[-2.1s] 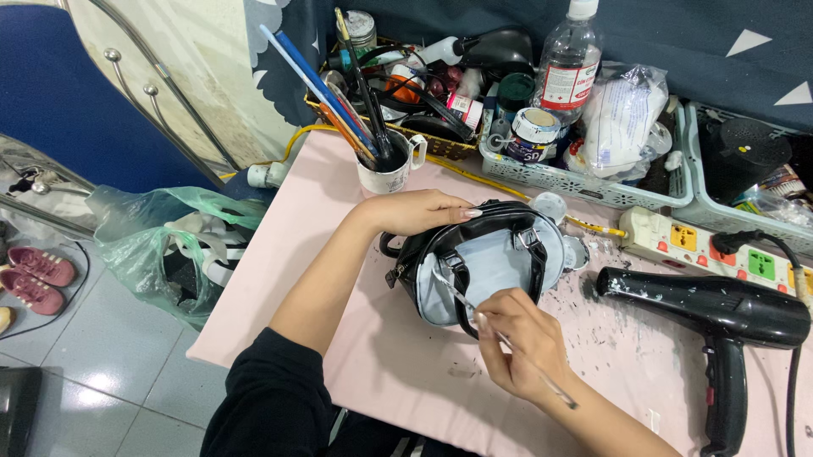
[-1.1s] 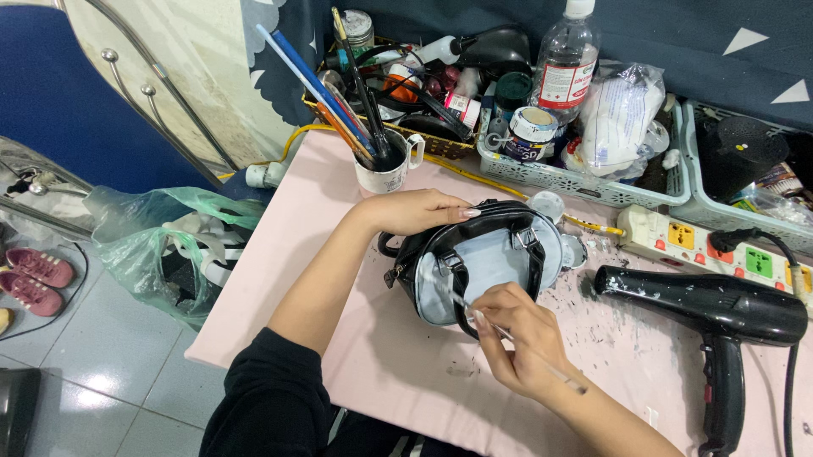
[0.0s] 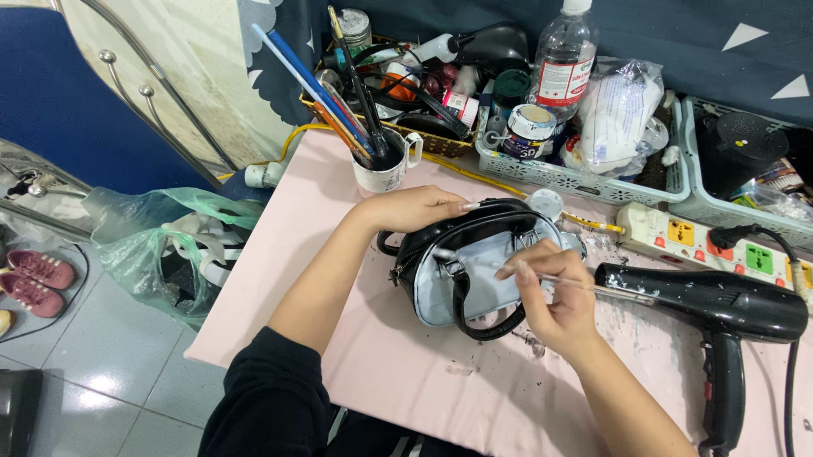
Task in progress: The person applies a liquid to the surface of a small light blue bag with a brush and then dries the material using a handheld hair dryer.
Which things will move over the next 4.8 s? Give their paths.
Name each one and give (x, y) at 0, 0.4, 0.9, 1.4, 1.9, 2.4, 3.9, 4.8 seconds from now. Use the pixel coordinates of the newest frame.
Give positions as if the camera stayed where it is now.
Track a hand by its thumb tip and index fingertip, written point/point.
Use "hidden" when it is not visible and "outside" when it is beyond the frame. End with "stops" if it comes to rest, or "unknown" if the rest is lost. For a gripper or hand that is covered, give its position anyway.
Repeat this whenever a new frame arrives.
thin silver paintbrush: (544, 277) (547, 270) (548, 270) (563, 258) (552, 261) (556, 259) (555, 247) (557, 249)
right hand: (520, 268)/(528, 268) (527, 262)/(538, 263) (525, 263)/(536, 269) (539, 250)/(548, 254) (524, 259)/(529, 263) (541, 252)/(549, 257) (541, 242)/(551, 249) (544, 246)/(554, 249)

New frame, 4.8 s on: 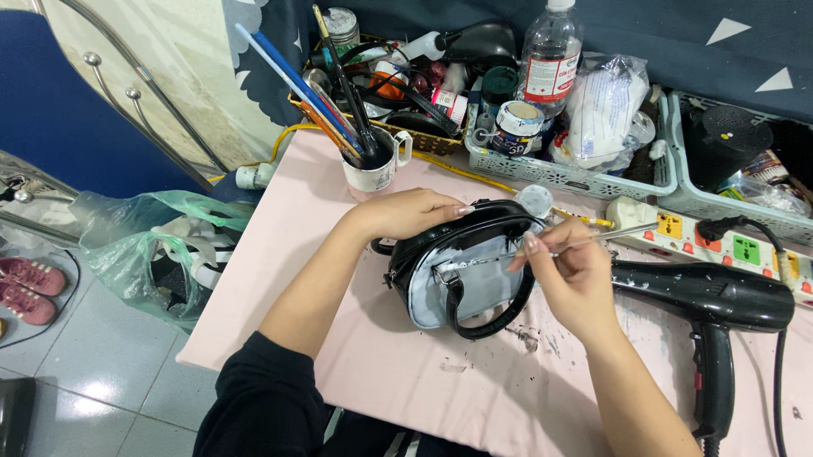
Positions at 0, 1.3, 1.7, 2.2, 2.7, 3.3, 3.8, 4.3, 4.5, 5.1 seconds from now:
thin silver paintbrush: (547, 248) (564, 256) (549, 270) (514, 248) (515, 252) (518, 245) (524, 240) (536, 247) (523, 266) (539, 252)
right hand: (535, 245)/(545, 247) (557, 247)/(567, 251) (519, 271)/(526, 264) (488, 263)/(492, 251) (487, 265)/(494, 255) (486, 256)/(492, 246) (494, 257)/(501, 244) (519, 246)/(530, 246) (498, 265)/(509, 264) (517, 252)/(528, 253)

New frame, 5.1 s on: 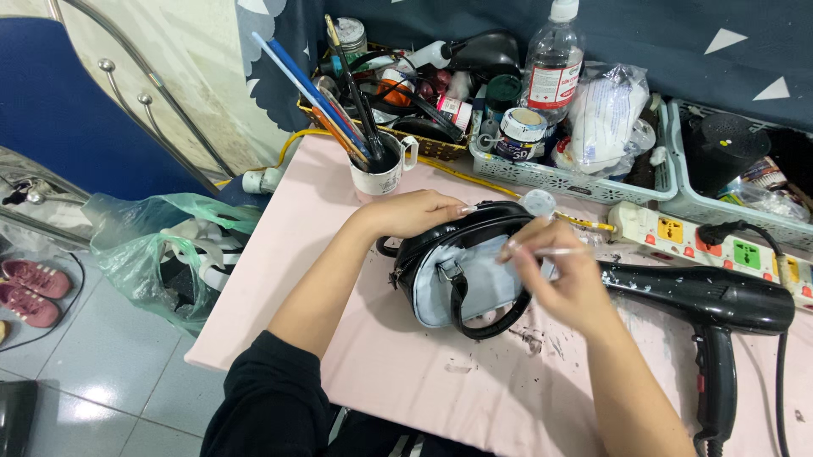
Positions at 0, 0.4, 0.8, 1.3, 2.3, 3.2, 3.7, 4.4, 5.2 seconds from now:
thin silver paintbrush: (545, 251) (556, 245) (561, 245) (558, 260) (570, 262) (540, 315) (537, 311) (534, 304) (521, 301)
left hand: (466, 213)/(468, 217) (465, 213)/(467, 219) (464, 213)/(465, 219) (464, 213)/(465, 218) (465, 212)/(465, 219) (465, 208)/(464, 214) (464, 210)/(462, 216) (461, 207)/(464, 212) (456, 211)/(457, 202)
right hand: (524, 251)/(534, 252) (533, 246)/(542, 247) (540, 238)/(553, 240) (522, 253)/(532, 255) (538, 245)/(555, 251) (521, 303)/(521, 296) (519, 300)/(525, 298) (516, 289)/(527, 288) (509, 294)/(517, 292)

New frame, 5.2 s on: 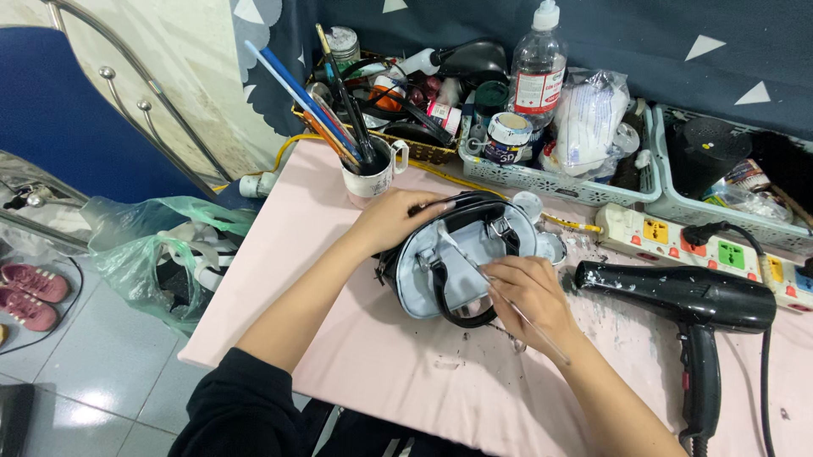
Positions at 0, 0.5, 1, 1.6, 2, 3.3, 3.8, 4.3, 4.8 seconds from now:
thin silver paintbrush: (503, 296) (506, 296) (508, 297) (520, 297) (512, 295) (515, 298) (501, 275) (496, 270) (605, 223)
left hand: (443, 211)/(445, 203) (412, 213)/(415, 197) (406, 222)/(411, 208) (403, 230)/(413, 214) stops
right hand: (492, 290)/(499, 287) (492, 289)/(500, 287) (493, 290)/(494, 282) (502, 285)/(508, 280) (499, 286)/(503, 283) (495, 279)/(500, 276) (490, 266)/(489, 260) (480, 260)/(480, 253) (594, 229)/(599, 222)

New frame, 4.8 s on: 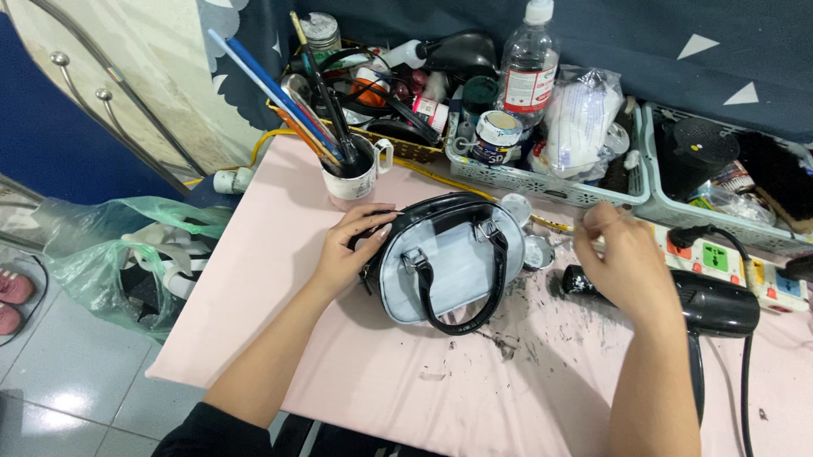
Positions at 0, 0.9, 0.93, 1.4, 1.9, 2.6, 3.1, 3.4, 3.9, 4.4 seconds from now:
thin silver paintbrush: (594, 230) (639, 251) (631, 261) (510, 249) (518, 274) (483, 285) (511, 283) (526, 277) (521, 283) (528, 267)
right hand: (583, 235)/(588, 229) (604, 229)/(617, 242) (586, 234)/(600, 243) (492, 242)/(499, 247) (482, 260)/(491, 265) (462, 274)/(472, 275) (474, 263)/(484, 265) (495, 252)/(507, 260) (492, 258)/(502, 263) (506, 255)/(520, 257)

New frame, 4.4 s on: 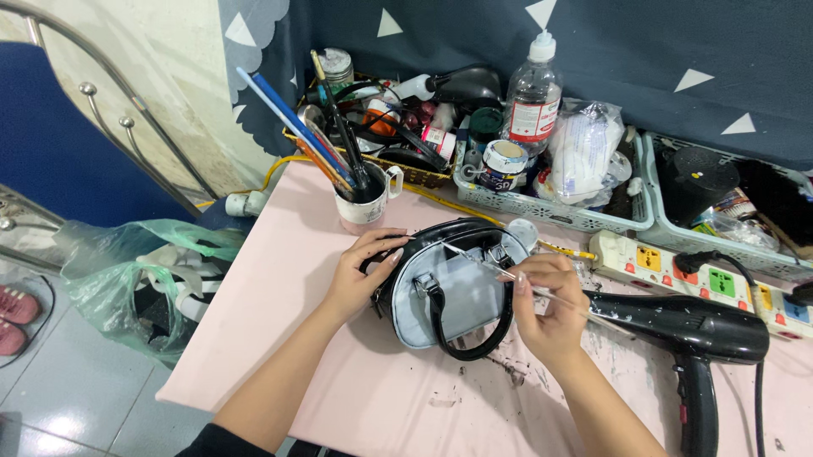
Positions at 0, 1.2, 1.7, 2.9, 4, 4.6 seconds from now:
thin silver paintbrush: (540, 289) (542, 342) (532, 350) (519, 338) (519, 336) (511, 336)
left hand: (396, 258)/(407, 241) (409, 260)/(422, 235) stops
right hand: (518, 277)/(533, 280) (537, 328)/(551, 336) (530, 333)/(540, 341) (513, 319)/(523, 327) (514, 317)/(523, 328) (506, 322)/(517, 333)

